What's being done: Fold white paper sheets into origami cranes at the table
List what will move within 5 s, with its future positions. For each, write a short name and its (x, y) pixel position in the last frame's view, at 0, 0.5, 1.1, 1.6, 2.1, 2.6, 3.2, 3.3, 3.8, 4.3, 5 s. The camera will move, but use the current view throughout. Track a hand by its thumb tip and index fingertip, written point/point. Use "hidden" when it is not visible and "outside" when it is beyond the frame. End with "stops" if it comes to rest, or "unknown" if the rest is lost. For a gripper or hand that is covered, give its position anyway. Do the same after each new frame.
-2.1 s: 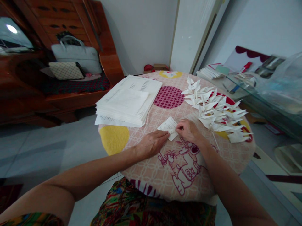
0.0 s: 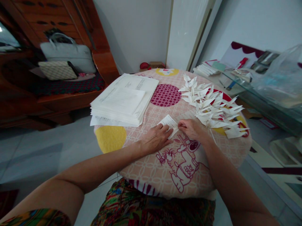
left hand: (172, 142)/(172, 132) (172, 142)/(175, 131) (172, 142)/(175, 130) (172, 142)/(174, 131) (171, 144)/(171, 134) (161, 144)/(162, 139) (165, 129)/(162, 125) (165, 129)/(162, 127) (165, 122)/(167, 118) (171, 120)/(171, 111) (167, 120)/(167, 108)
right hand: (180, 128)/(179, 130) (181, 127)/(180, 130) (177, 128)/(178, 129) (185, 126)/(183, 126) (175, 129)/(174, 129) (175, 129)/(174, 129) (175, 129)/(175, 128) (175, 129)/(175, 128) (178, 119)/(180, 121) (179, 120)/(179, 119) (171, 131)/(170, 131)

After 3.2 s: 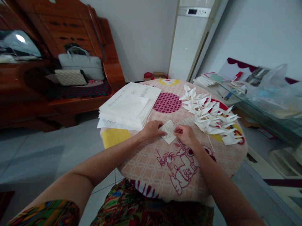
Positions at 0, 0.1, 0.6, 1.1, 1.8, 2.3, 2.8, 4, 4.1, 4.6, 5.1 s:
left hand: (165, 134)/(163, 130) (166, 134)/(163, 132) (166, 127)/(168, 124) (172, 125)/(172, 117) (168, 126)/(169, 115) (170, 128)/(175, 119) (170, 135)/(172, 131) (169, 136)/(169, 136) (168, 135)/(169, 136) (169, 130)/(168, 132) (169, 130)/(167, 131)
right hand: (175, 134)/(175, 134) (175, 134)/(175, 134) (178, 125)/(180, 127) (179, 126)/(179, 125) (172, 136)/(171, 136) (173, 140)/(170, 137) (175, 140)/(171, 133) (176, 136)/(173, 139) (176, 136)/(173, 139) (175, 135)/(174, 136) (175, 134)/(174, 136)

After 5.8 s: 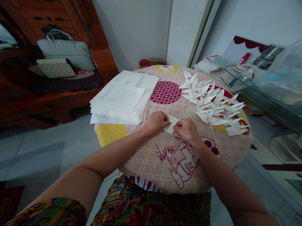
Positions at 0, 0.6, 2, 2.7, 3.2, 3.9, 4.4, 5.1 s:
small folded white paper with printed text: (171, 124) (171, 124) (165, 123) (165, 124) (164, 123) stops
left hand: (169, 122)/(166, 123) (169, 122)/(166, 123) (158, 122)/(161, 122) (155, 125)/(160, 122) (150, 121)/(157, 119) (153, 125)/(158, 122) stops
right hand: (175, 127)/(174, 128) (175, 126)/(175, 127) (170, 126)/(168, 123) (167, 125)/(166, 127) (168, 125)/(166, 127) (168, 125)/(166, 126) (172, 125)/(167, 124) (166, 126)/(163, 125)

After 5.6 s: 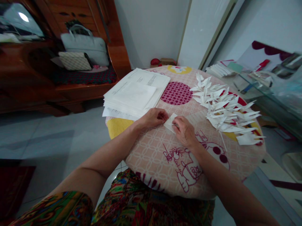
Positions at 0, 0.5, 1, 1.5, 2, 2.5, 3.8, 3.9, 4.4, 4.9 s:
small folded white paper with printed text: (170, 123) (172, 124) (173, 124) (173, 124) (173, 124) (173, 125) (176, 125) (176, 125) (180, 118) (181, 121)
left hand: (163, 123)/(167, 121) (164, 121)/(168, 118) (169, 121)/(171, 117) (169, 120)/(171, 117) (169, 120)/(171, 118) (169, 120)/(171, 117) (168, 122)/(170, 119) (169, 122)/(170, 117) (172, 117)/(173, 113) (175, 119)/(176, 116)
right hand: (174, 126)/(172, 126) (177, 126)/(175, 126) (178, 127)/(177, 127) (179, 127)/(177, 127) (179, 127)/(177, 127) (179, 127)/(177, 127) (188, 121)/(187, 118) (189, 121)/(188, 119) (186, 120)/(184, 123) (188, 119)/(185, 123)

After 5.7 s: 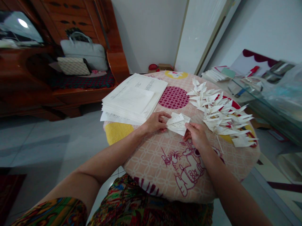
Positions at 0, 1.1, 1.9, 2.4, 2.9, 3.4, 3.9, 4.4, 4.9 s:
small folded white paper with printed text: (178, 124) (177, 130) stops
left hand: (167, 128)/(171, 119) (171, 131)/(175, 134) (171, 131)/(175, 129) (172, 131)/(178, 130) (172, 132)/(178, 133) (170, 132)/(178, 134) stops
right hand: (183, 123)/(183, 128) (183, 132)/(183, 136) (182, 132)/(183, 137) (182, 132)/(183, 136) (181, 132)/(183, 135) (184, 130)/(184, 131) (182, 133)/(183, 135) stops

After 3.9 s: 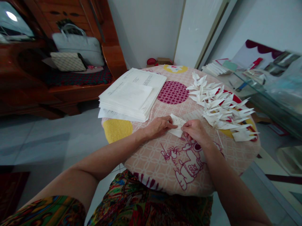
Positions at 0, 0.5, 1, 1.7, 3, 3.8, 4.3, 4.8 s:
small folded white paper with printed text: (177, 126) (177, 126) (177, 125) (176, 125) (171, 123) (170, 122) stops
left hand: (170, 128)/(178, 129) (169, 127)/(177, 130) (169, 129)/(177, 131) (169, 130)/(177, 132) (161, 126)/(165, 128) (159, 126)/(163, 129) (162, 129)/(168, 130) (162, 130)/(165, 132)
right hand: (182, 129)/(183, 130) (182, 128)/(181, 131) (182, 128)/(181, 130) (180, 125)/(178, 125) (170, 128)/(168, 128) stops

